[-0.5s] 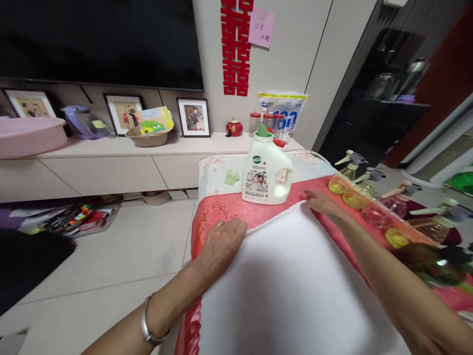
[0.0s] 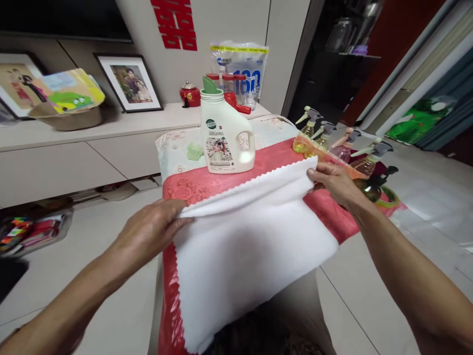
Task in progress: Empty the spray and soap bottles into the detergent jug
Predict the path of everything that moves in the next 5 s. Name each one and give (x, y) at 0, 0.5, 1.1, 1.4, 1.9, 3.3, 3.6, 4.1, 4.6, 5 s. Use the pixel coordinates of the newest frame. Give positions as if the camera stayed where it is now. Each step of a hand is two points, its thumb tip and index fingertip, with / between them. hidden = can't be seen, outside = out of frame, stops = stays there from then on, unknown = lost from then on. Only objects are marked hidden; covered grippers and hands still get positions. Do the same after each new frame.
white cloth with zigzag edges: (250, 247) (274, 219) (265, 240) (265, 240) (265, 240) (266, 234) (265, 232) (259, 228) (276, 227) (276, 227)
left hand: (189, 216)/(183, 222) (201, 180)/(201, 179) (209, 227)/(199, 194) (196, 242)/(196, 207) (197, 239)/(201, 207) (193, 185)/(196, 184) (205, 194)/(200, 183) (220, 304)/(223, 308) (230, 283)/(231, 276) (197, 190)/(194, 188)
right hand: (303, 171)/(304, 174) (344, 130)/(342, 142) (265, 210)/(275, 180) (261, 218)/(258, 189) (263, 221)/(261, 191) (303, 170)/(306, 174) (297, 174)/(302, 174) (330, 219)/(320, 202) unknown

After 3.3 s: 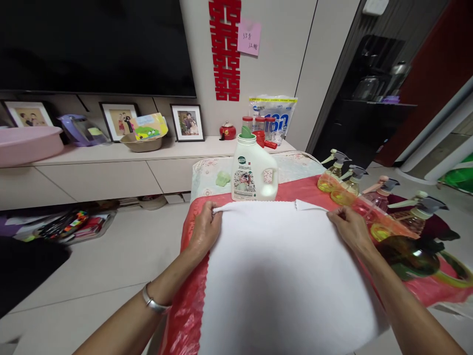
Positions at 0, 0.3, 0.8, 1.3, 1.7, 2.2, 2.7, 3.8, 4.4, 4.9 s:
white detergent jug with green spout: (253, 170) (253, 170) (253, 170) (253, 170) (253, 170) (253, 170) (253, 170) (273, 164) (272, 199) (272, 199)
white cloth with zigzag edges: (282, 281) (282, 278) (275, 271) (294, 277) (292, 277) (287, 272) (281, 273) stops
black soap pump with tube: (441, 243) (441, 243) (441, 243) (441, 243) (441, 243) (441, 243) (441, 243) (441, 243) (441, 243) (431, 237)
left hand: (217, 211)/(219, 211) (226, 222)/(223, 210) outside (236, 335)/(239, 326) (219, 216)/(217, 212) (217, 206)/(216, 202) (237, 220)/(241, 217) (248, 231)/(248, 214) (235, 225)/(238, 210) (256, 278)/(262, 255)
right hand: (328, 212)/(333, 217) (322, 215)/(328, 216) (365, 281)/(351, 255) unknown

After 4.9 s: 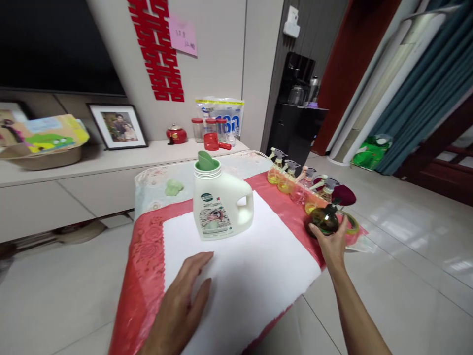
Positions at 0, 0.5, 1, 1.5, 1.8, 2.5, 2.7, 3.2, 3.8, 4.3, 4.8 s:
dark green soap bottle: (322, 222) (295, 233) (236, 297) (208, 298) (206, 295) (227, 192) (201, 155) (172, 140) (176, 141) (167, 136) (152, 126)
black soap pump with tube: (335, 206) (308, 211) (248, 241) (227, 235) (218, 237) (151, 227) (156, 228) stops
left hand: (208, 280)/(214, 257) (230, 271)/(240, 254) (244, 269)/(258, 247) (221, 263)/(238, 246) (228, 256)/(222, 239) (159, 219)/(166, 220) (162, 224)/(167, 224) (159, 227)/(164, 224) stops
right hand: (311, 223)/(345, 214) (294, 241)/(308, 210) (253, 308)/(243, 248) (233, 311)/(231, 239) (221, 309)/(228, 241) (257, 206)/(269, 163) (250, 176)/(255, 137) (242, 162)/(225, 128) (247, 159)/(216, 139) (243, 145)/(212, 142) (241, 139)/(203, 141)

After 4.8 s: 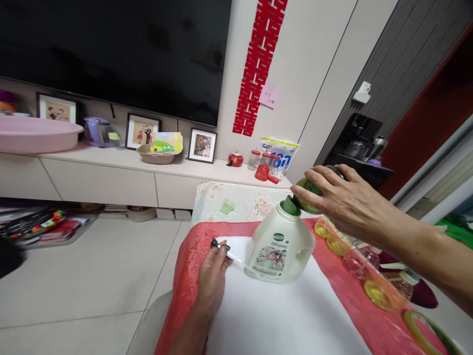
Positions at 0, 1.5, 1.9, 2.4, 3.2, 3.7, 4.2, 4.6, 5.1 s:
dark green soap bottle: (314, 192) (317, 189) (346, 241) (294, 309) (283, 326) (282, 332) (285, 343) stops
black soap pump with tube: (220, 246) (220, 246) (217, 246) (220, 254) (246, 278) (254, 284) (259, 287) (257, 288) (253, 282)
left hand: (225, 245)/(225, 244) (225, 247)/(225, 244) (224, 243)/(222, 244) (229, 254)/(223, 257) (256, 287)/(250, 274) (261, 295)/(259, 281) (268, 300)/(265, 287) (272, 306)/(265, 288) (266, 296)/(260, 283)
right hand: (330, 196)/(294, 188) (323, 194)/(299, 188) (343, 257)/(338, 213) (296, 323)/(295, 280) (277, 344)/(286, 291) (276, 350)/(288, 296) outside/(285, 298) outside/(284, 299) (299, 329)/(283, 299)

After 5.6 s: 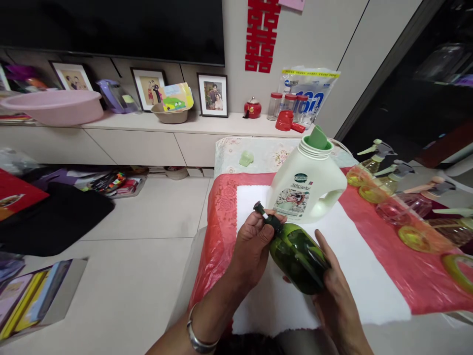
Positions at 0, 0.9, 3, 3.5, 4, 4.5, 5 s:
dark green soap bottle: (299, 258) (295, 253) (270, 159) stops
black soap pump with tube: (265, 215) (262, 213) (272, 142) stops
yellow clear spray bottle: (427, 235) (427, 235) (427, 235) (427, 235) (434, 232) (376, 265) (317, 315)
gray and pale green spray head: (463, 213) (463, 213) (463, 213) (463, 213) outside (462, 226) (337, 244)
left hand: (278, 225)/(273, 216) (277, 224)/(272, 214) (272, 149)/(274, 145) unknown
right hand: (329, 262)/(316, 235) (324, 272)/(317, 233) unknown

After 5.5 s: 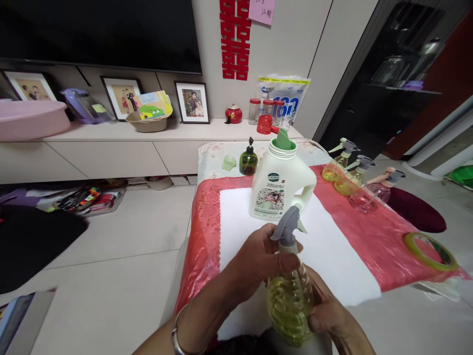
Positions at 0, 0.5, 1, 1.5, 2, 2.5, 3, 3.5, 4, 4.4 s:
yellow clear spray bottle: (290, 301) (287, 291) (287, 274) (332, 270) (353, 153) (321, 139) (316, 133) (314, 117) (318, 102) (322, 107)
gray and pale green spray head: (288, 229) (280, 229) (259, 203) (197, 182) (227, 215) (223, 217) (222, 219) (223, 221) stops
left hand: (306, 263)/(295, 237) (298, 253)/(291, 234) (282, 216)/(274, 208) (205, 187)/(209, 179) (239, 223)/(242, 215) (237, 227)/(241, 219) (238, 229)/(241, 221) (237, 231)/(241, 221) (237, 230)/(243, 224) (240, 229)/(244, 225)
right hand: (312, 331)/(273, 263) (303, 321)/(273, 251) (280, 297)/(281, 240) (328, 284)/(331, 243) (337, 173)/(352, 129) (326, 152)/(317, 118) (335, 138)/(304, 116) (329, 121)/(300, 114) (322, 103)/(301, 112) (338, 112)/(308, 107)

